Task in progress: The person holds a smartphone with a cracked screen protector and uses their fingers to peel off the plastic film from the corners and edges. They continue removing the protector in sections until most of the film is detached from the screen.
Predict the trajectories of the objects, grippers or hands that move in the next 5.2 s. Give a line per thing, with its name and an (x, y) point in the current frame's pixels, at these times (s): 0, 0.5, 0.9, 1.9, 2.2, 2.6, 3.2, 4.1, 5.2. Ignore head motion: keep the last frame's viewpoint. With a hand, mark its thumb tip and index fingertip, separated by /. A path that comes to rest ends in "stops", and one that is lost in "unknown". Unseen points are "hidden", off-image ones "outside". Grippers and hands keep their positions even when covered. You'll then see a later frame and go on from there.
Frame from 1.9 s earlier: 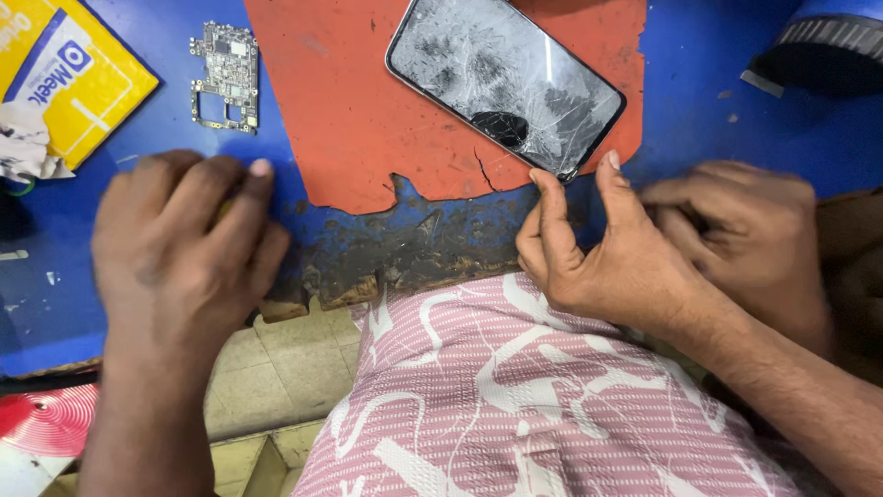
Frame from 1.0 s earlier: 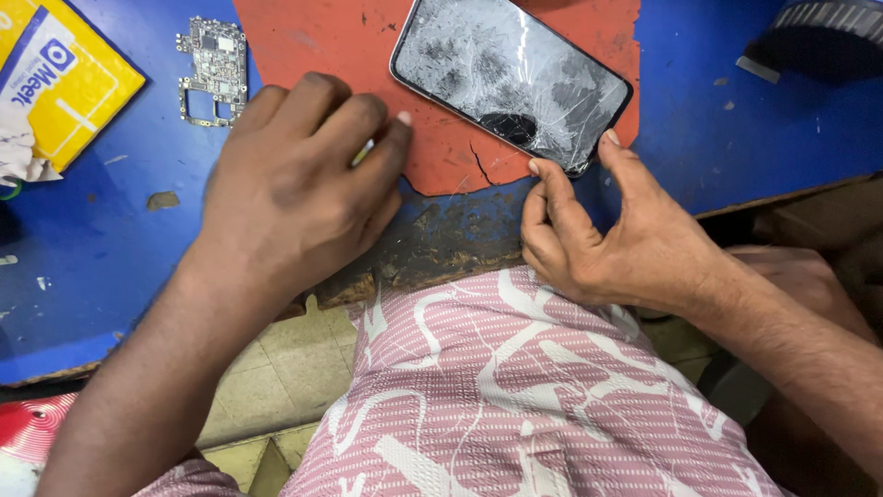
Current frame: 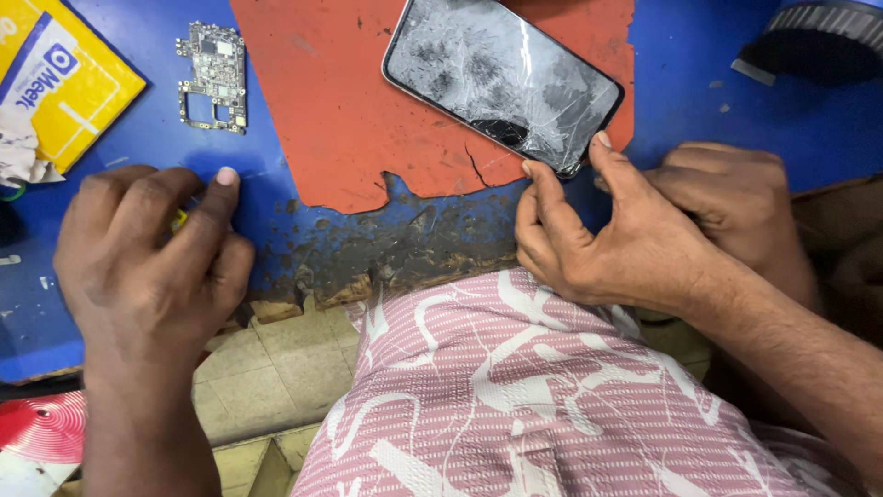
small yellow cutting-wire handle: (178, 218) (323, 153) (349, 148) (279, 173) (361, 143) (308, 165) (202, 236) (246, 157) (265, 151)
left hand: (226, 217)/(228, 181) (364, 196)/(372, 133) (376, 176)/(386, 121) (318, 189)/(329, 137) (388, 165)/(408, 108) (341, 189)/(353, 131) (247, 242)/(248, 191) (291, 175)/(291, 125) (303, 172)/(317, 126)
right hand: (616, 137)/(550, 184) (613, 130)/(547, 177) (611, 133)/(545, 181) (613, 133)/(547, 175) (612, 133)/(544, 177) (614, 133)/(549, 177) (612, 139)/(548, 178) (619, 143)/(567, 189) (604, 157)/(552, 171)

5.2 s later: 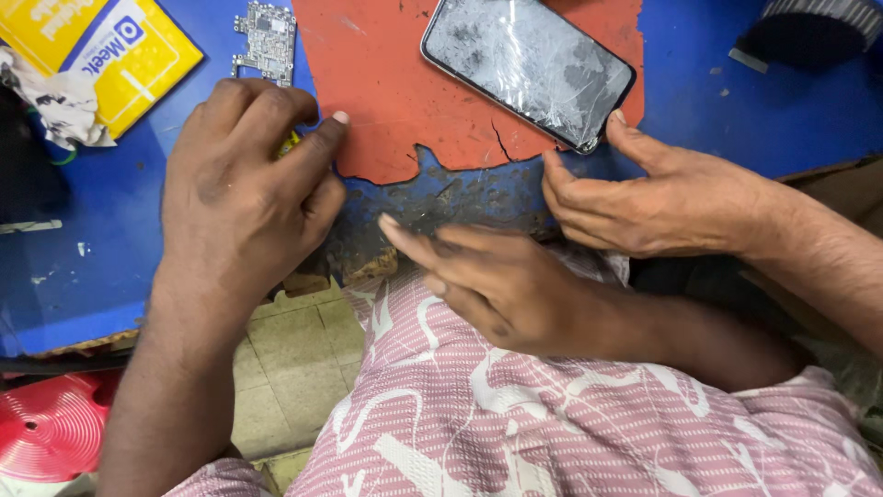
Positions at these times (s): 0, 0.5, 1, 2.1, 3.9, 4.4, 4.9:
smartphone with cracked screen: (527, 62) (527, 62) (527, 62) (527, 62) (527, 62) (374, 140) (403, 132)
small yellow cutting-wire handle: (288, 142) (289, 146) (267, 176) (14, 245) hidden hidden hidden
left hand: (323, 164)/(338, 120) (326, 173)/(340, 119) (303, 194)/(325, 147) (129, 233)/(114, 200) unknown
right hand: (613, 158)/(562, 170) (629, 130)/(561, 162) (631, 132)/(564, 162) (654, 139)/(577, 163) (527, 168)/(507, 115) (438, 213)/(407, 73) (506, 206)/(449, 79)

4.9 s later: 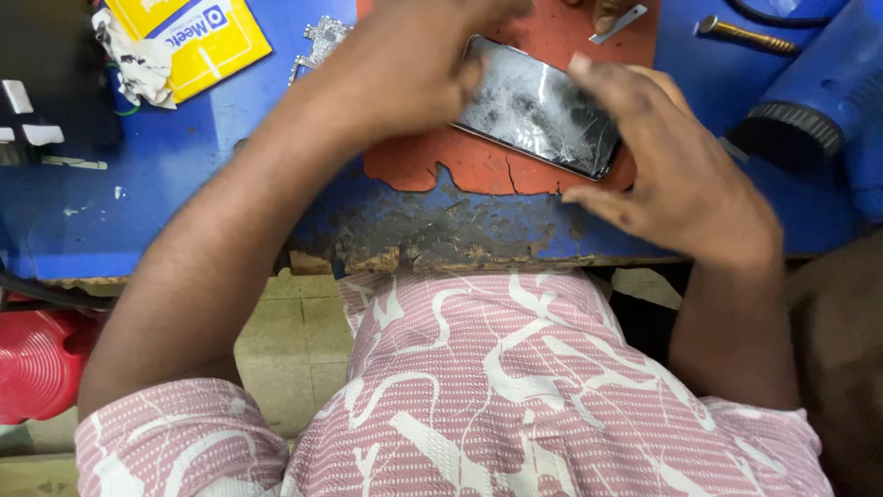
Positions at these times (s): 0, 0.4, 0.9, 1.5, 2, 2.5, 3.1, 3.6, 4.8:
smartphone with cracked screen: (531, 105) (525, 114) (572, 101) (592, 96) (592, 96) (587, 90) (580, 100) (574, 103) (538, 154)
left hand: (475, 58)/(521, 5) (507, 52)/(508, 41) (490, 60)/(483, 63) (475, 26)/(485, 40) (472, 55)/(466, 56) (545, 182)/(541, 49) (537, 176)/(537, 54) (526, 176)/(539, 60) (432, 191)/(447, 199)
right hand: (566, 199)/(571, 74) (559, 213)/(560, 215) (728, 193)/(729, 199) (670, 186)/(683, 166) (687, 180)/(695, 170) (681, 175)/(680, 162) (732, 229)/(718, 220) (763, 303)/(753, 304) (636, 138)/(657, 113)

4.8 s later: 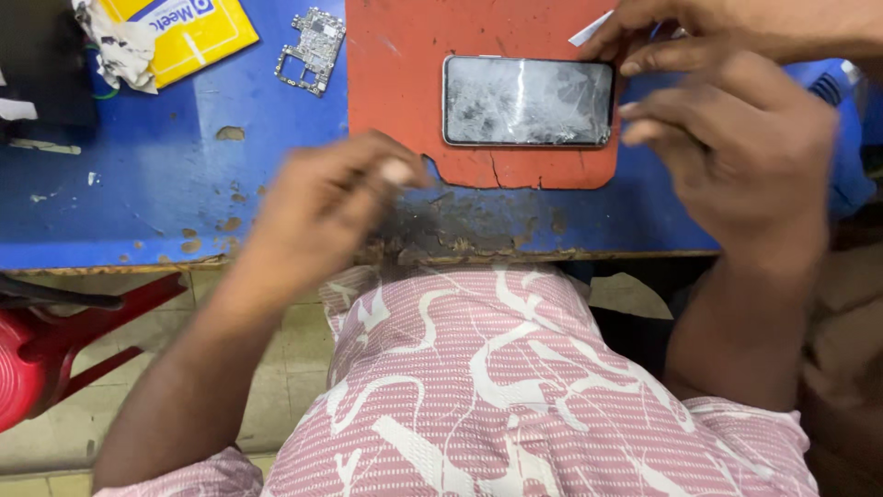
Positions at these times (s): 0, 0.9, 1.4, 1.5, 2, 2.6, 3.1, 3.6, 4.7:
left hand: (413, 180)/(428, 189) (261, 9)/(326, 92) (419, 5)/(421, 17) (423, 7)/(431, 27) (408, 15)/(413, 51) (455, 51)/(466, 38) (454, 55)/(461, 47) (454, 56)/(458, 55) (411, 99)/(433, 89)
right hand: (622, 130)/(642, 103) (650, 150)/(649, 156) (626, 48)/(632, 37) (601, 73)/(617, 49) (693, 75)/(680, 78) (574, 48)/(557, 42) (575, 37)/(557, 36) (582, 46)/(569, 42) (565, 64)/(562, 58)

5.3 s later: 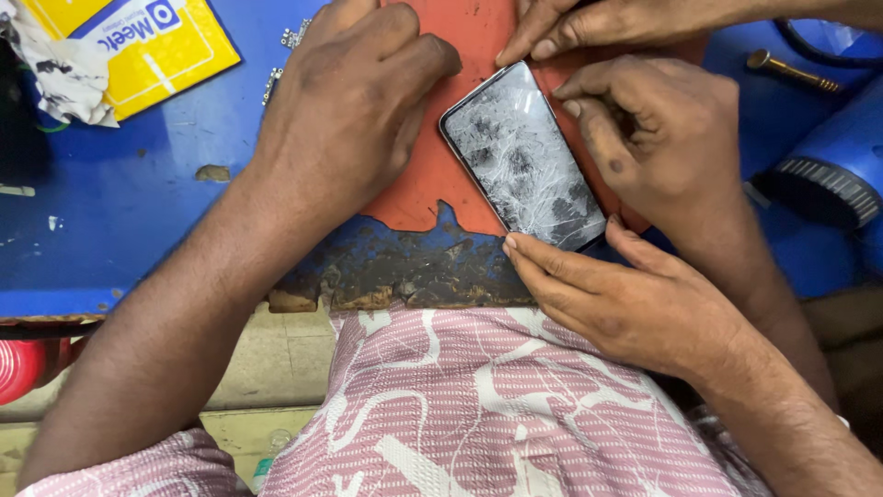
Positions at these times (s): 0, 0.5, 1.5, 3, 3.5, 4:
left hand: (417, 89)/(433, 78) (449, 88)/(446, 87) (441, 87)/(451, 75) (403, 157)/(413, 140) (379, 196)/(396, 166) (406, 182)/(416, 145)
right hand: (578, 95)/(572, 90) (591, 130)/(581, 115) (597, 118)/(590, 106) (589, 124)/(584, 117) (551, 99)/(543, 102) (605, 107)/(591, 108)

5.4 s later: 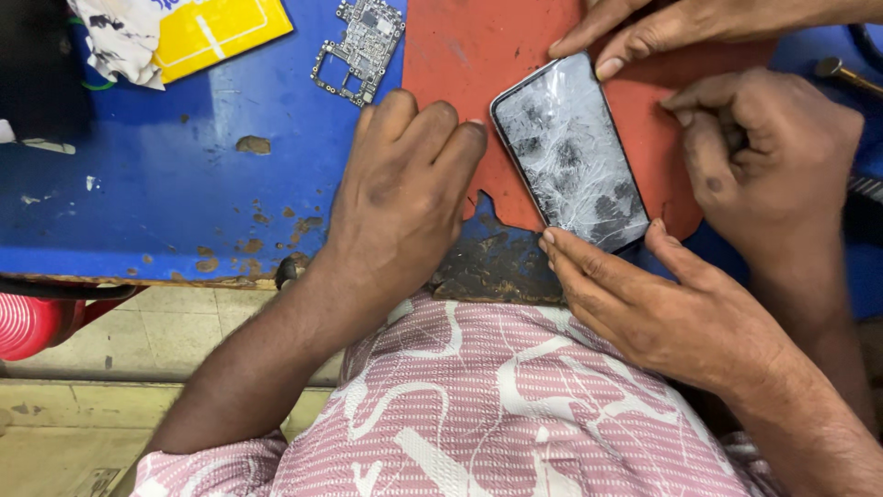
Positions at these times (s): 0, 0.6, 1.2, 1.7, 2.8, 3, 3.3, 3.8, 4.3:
left hand: (462, 177)/(476, 144) (439, 204)/(454, 162) (456, 196)/(473, 156) (444, 206)/(456, 160) (472, 188)/(486, 146) (478, 178)/(496, 153) (437, 240)/(448, 210) (481, 173)/(495, 141) (430, 266)/(439, 239)
right hand: (703, 115)/(689, 115) (648, 99)/(630, 98) (682, 114)/(666, 116) (664, 105)/(655, 113) (703, 131)/(700, 136) (738, 153)/(727, 156) (610, 173)/(595, 152) (595, 276)/(554, 245) (596, 275)/(547, 241)

